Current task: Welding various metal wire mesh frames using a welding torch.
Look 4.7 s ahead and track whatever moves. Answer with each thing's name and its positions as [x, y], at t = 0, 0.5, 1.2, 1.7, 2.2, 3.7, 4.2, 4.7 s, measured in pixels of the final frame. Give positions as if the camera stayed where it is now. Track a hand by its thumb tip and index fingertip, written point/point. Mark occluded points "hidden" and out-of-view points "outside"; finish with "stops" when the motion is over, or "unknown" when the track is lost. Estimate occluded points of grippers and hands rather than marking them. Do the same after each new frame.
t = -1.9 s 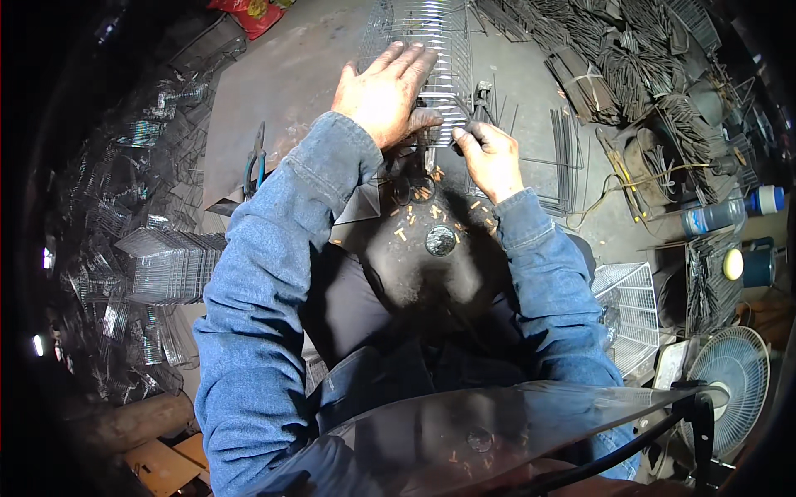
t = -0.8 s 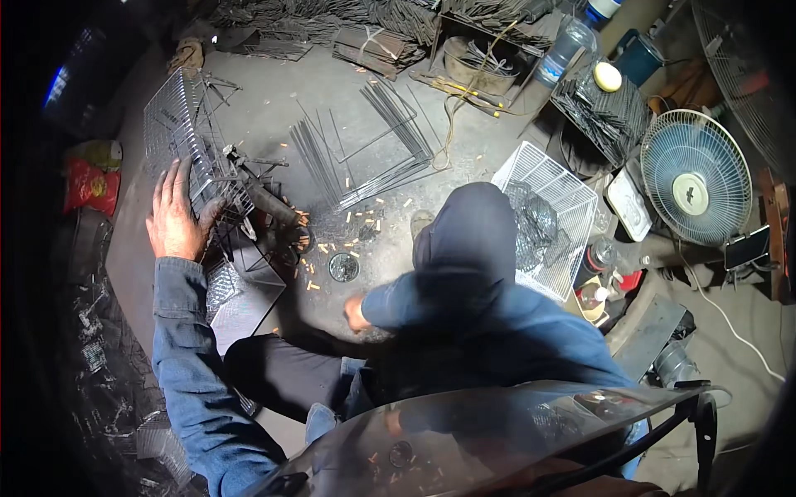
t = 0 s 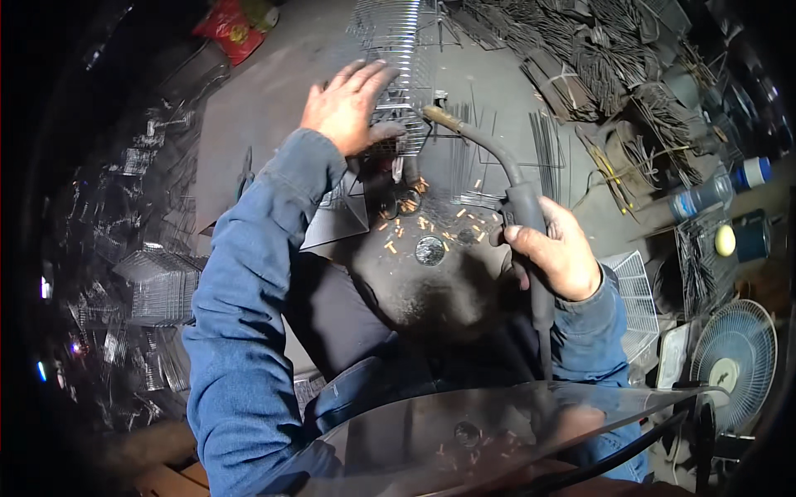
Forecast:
wire mesh basket frame: [392, 68] [390, 71] [386, 62] [392, 73] [392, 77] [363, 54] stops
welding torch: [522, 205] [511, 198] [509, 198] [510, 198] [518, 204] [551, 145] [535, 138] [532, 137]
left hand: [394, 130]/[395, 69] [390, 127]/[391, 69] [394, 125]/[388, 73] [392, 125]/[389, 65] [388, 125]/[386, 65] [464, 67]/[480, 43] [466, 62]/[475, 42] [467, 67]/[472, 39]
right hand: [513, 233]/[507, 223] [503, 228]/[501, 221] [498, 227]/[494, 217] [500, 229]/[493, 219] [511, 230]/[504, 221] [545, 144]/[537, 142] [524, 149]/[518, 140] [520, 150]/[515, 148]

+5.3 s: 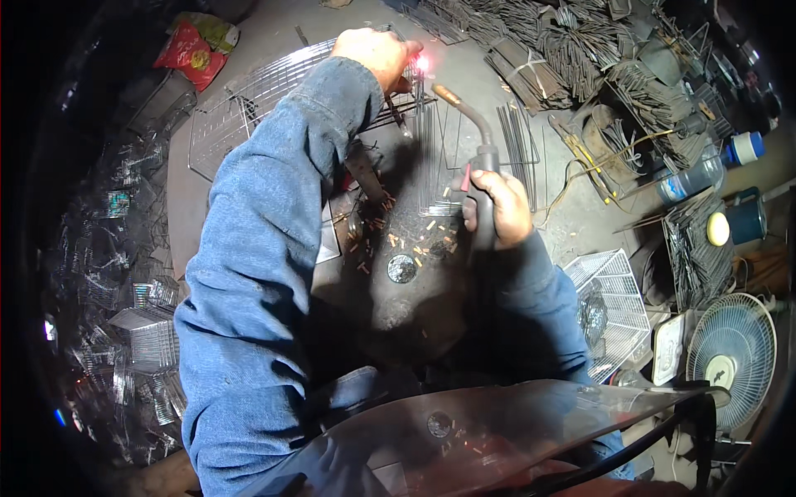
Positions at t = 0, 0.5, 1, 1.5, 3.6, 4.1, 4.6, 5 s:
wire mesh basket frame: [292, 87] [313, 91] [314, 90] [316, 89] [316, 88] [310, 101] stops
welding torch: [486, 168] [462, 167] [470, 169] [469, 169] [423, 344] stops
small wire mesh end panel: hidden hidden hidden hidden hidden [484, 169] [352, 208] [352, 174]
rotating metal rod welding jig: [354, 124] [345, 126] [346, 128] [346, 128] [336, 133] [320, 158] stops
left hand: [403, 90]/[415, 54] [374, 92]/[369, 43] [372, 87]/[369, 42] [369, 86]/[373, 38] [279, 112]/[274, 95] [377, 242]/[369, 180] [308, 244]/[303, 205] [298, 185]/[287, 147]
right hand: [484, 170]/[468, 180] [464, 156]/[451, 159] [471, 168]/[452, 169] [467, 170]/[454, 173] [601, 339]/[602, 337] [561, 192]/[553, 174] [417, 195]/[427, 171] [407, 163]/[414, 152]

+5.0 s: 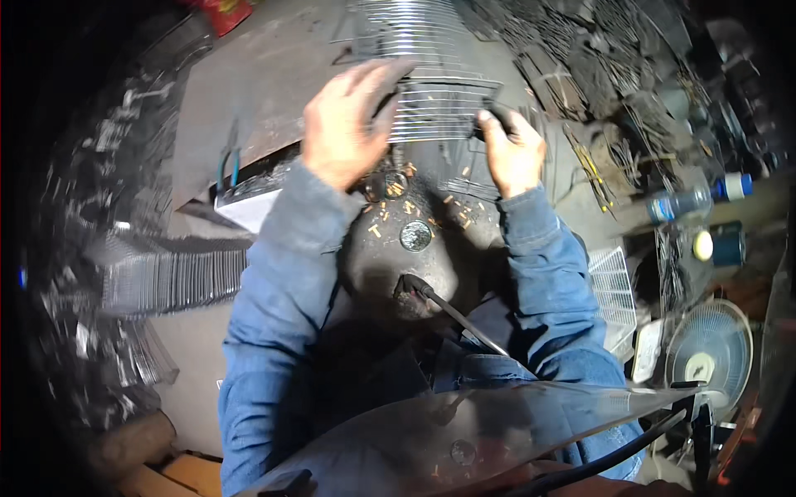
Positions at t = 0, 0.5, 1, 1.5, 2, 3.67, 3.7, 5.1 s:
wire mesh basket frame: [417, 43] [423, 52] [418, 37] [388, 36] [397, 50] [396, 74] [395, 75] [411, 42]
welding torch: [445, 308] [445, 308] [445, 308] [407, 292] [569, 247] [515, 234] [511, 235] [588, 156]
small wire mesh end panel: [442, 109] [428, 107] [416, 99] [383, 113] [388, 117] [384, 120] [383, 121] [491, 56]
rotating metal rod welding jig: [404, 93] [404, 93] [404, 93] [404, 93] [404, 93] [395, 109] [394, 110] [421, 76]
left hand: [396, 103]/[403, 62] [390, 89]/[393, 58] [401, 101]/[416, 45] [371, 106]/[382, 50] [390, 111]/[397, 53] [382, 113]/[388, 55] [381, 112]/[386, 54] [445, 71]/[487, 31]
right hand: [484, 115]/[487, 109] [454, 119]/[460, 114] [438, 124]/[444, 117] [399, 285]/[404, 285] [572, 316]/[560, 255] [513, 261]/[497, 245] [509, 263]/[492, 247] [562, 183]/[554, 163]

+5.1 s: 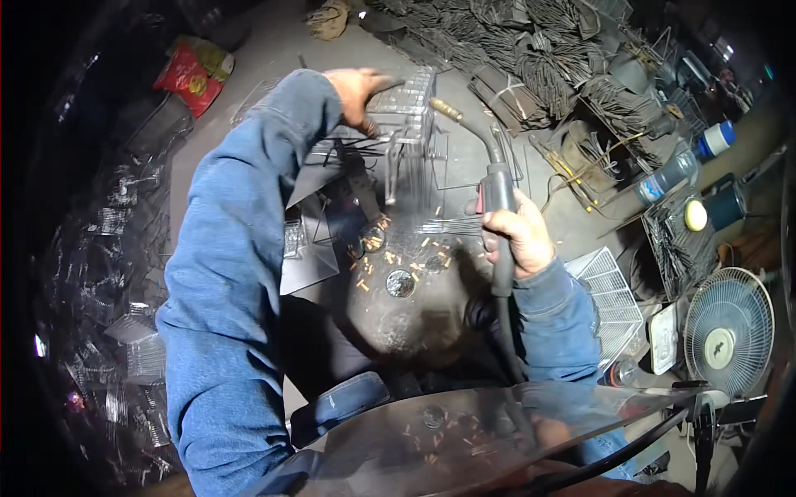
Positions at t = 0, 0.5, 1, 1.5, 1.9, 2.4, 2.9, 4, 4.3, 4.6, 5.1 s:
wire mesh basket frame: [342, 112] [335, 107] [330, 107] [333, 110] [336, 109] [336, 107] [335, 107] [444, 169] hidden hidden hidden
welding torch: [499, 189] [499, 183] [492, 184] [493, 186] [504, 196] [500, 202] [500, 202] hidden hidden hidden [443, 305]
small wire mesh end panel: [413, 106] [429, 95] [424, 97] [427, 99] [429, 100] [428, 99] [428, 98] [560, 101] hidden hidden hidden
wire mesh basket frame: hidden hidden hidden hidden hidden hidden hidden hidden hidden [132, 370] [130, 353]
rotating metal rod welding jig: [354, 143] [376, 138] [338, 156] stops
left hand: [372, 134]/[406, 81] [405, 121]/[436, 69] [407, 95]/[421, 74] [409, 88]/[420, 68] [404, 115]/[444, 63] [405, 100]/[426, 61] [410, 110]/[430, 67] [284, 107]/[276, 106] unknown
right hand: [494, 217]/[488, 197] [487, 215]/[489, 189] [482, 214]/[484, 192] [482, 213]/[486, 193] [491, 230]/[492, 206] [489, 233]/[492, 210] [490, 231]/[493, 209] [475, 213]/[471, 199] [473, 211]/[467, 201] [507, 226]/[503, 219] [470, 333]/[464, 323]

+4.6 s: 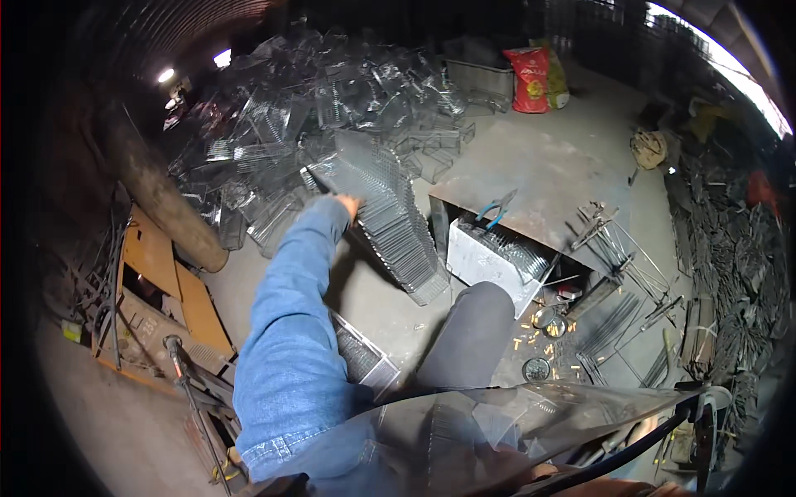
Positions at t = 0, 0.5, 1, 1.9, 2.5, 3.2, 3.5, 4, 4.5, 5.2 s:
welding torch: hidden [558, 410] [549, 428] [527, 413] stops
wire mesh basket frame: [333, 168] [343, 160] [345, 134] [657, 232] [662, 242] [657, 235] stops
small wire mesh end panel: hidden hidden hidden hidden hidden hidden hidden hidden [327, 359] [567, 323]
rotating metal rod welding jig: [622, 261] [622, 261] [622, 261] [622, 261] [632, 268] [623, 277] [635, 285] [637, 280] [633, 282] [628, 276]
left hand: [355, 224]/[363, 197] [328, 189]/[330, 182] [320, 107]/[321, 97] [605, 176]/[598, 181] [592, 213]/[587, 215] [320, 355]/[318, 359] [327, 363]/[325, 366] [354, 346]/[355, 346] [327, 344]/[326, 340] [567, 309]/[577, 300]
right hand: [645, 405]/[646, 400] [547, 441]/[552, 433] [538, 442]/[549, 432] [716, 277]/[707, 280] [708, 289]/[706, 300] [640, 325]/[642, 321] [651, 327]/[652, 321] [652, 326]/[652, 322] [656, 318]/[659, 315] [605, 342]/[607, 335]

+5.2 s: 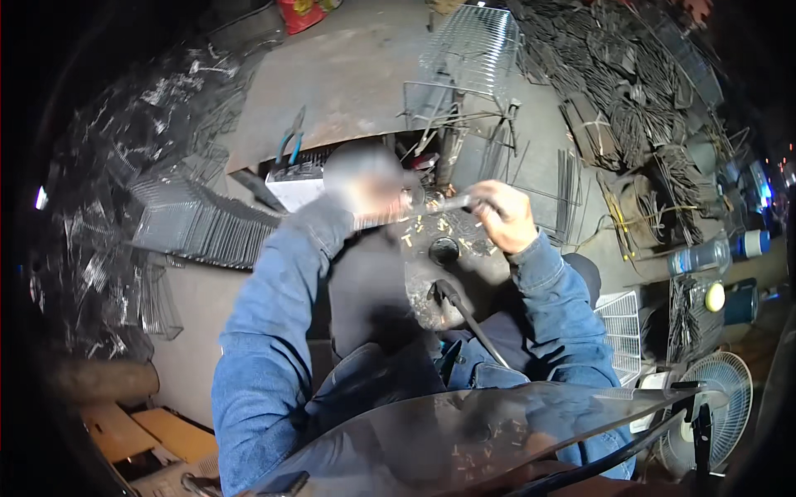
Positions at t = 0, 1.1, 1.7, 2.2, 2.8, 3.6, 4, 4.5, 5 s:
welding torch: [466, 317] [466, 317] [463, 266] [522, 283] [565, 219] [562, 215] [564, 217] stops
wire mesh basket frame: [473, 52] [470, 75] [467, 73] [466, 74] [470, 79] [465, 72] stops
small wire mesh end panel: [417, 209] [472, 129] [471, 127] [465, 126] stops
rotating metal rod welding jig: [458, 114] [458, 114] [458, 114] [458, 114] [458, 114] [464, 114] [468, 114] stops
left hand: [404, 197]/[415, 176] [482, 137]/[492, 85] [479, 134]/[487, 83] [472, 130]/[480, 81] [470, 129]/[483, 80] [466, 129]/[472, 82] stops
right hand: [476, 201]/[472, 193] [490, 149]/[496, 157] [446, 237]/[462, 234] [517, 298]/[517, 254] [557, 241]/[551, 225] [549, 238]/[547, 226] [555, 242]/[549, 227] [556, 245]/[549, 233] [553, 248]/[545, 227]

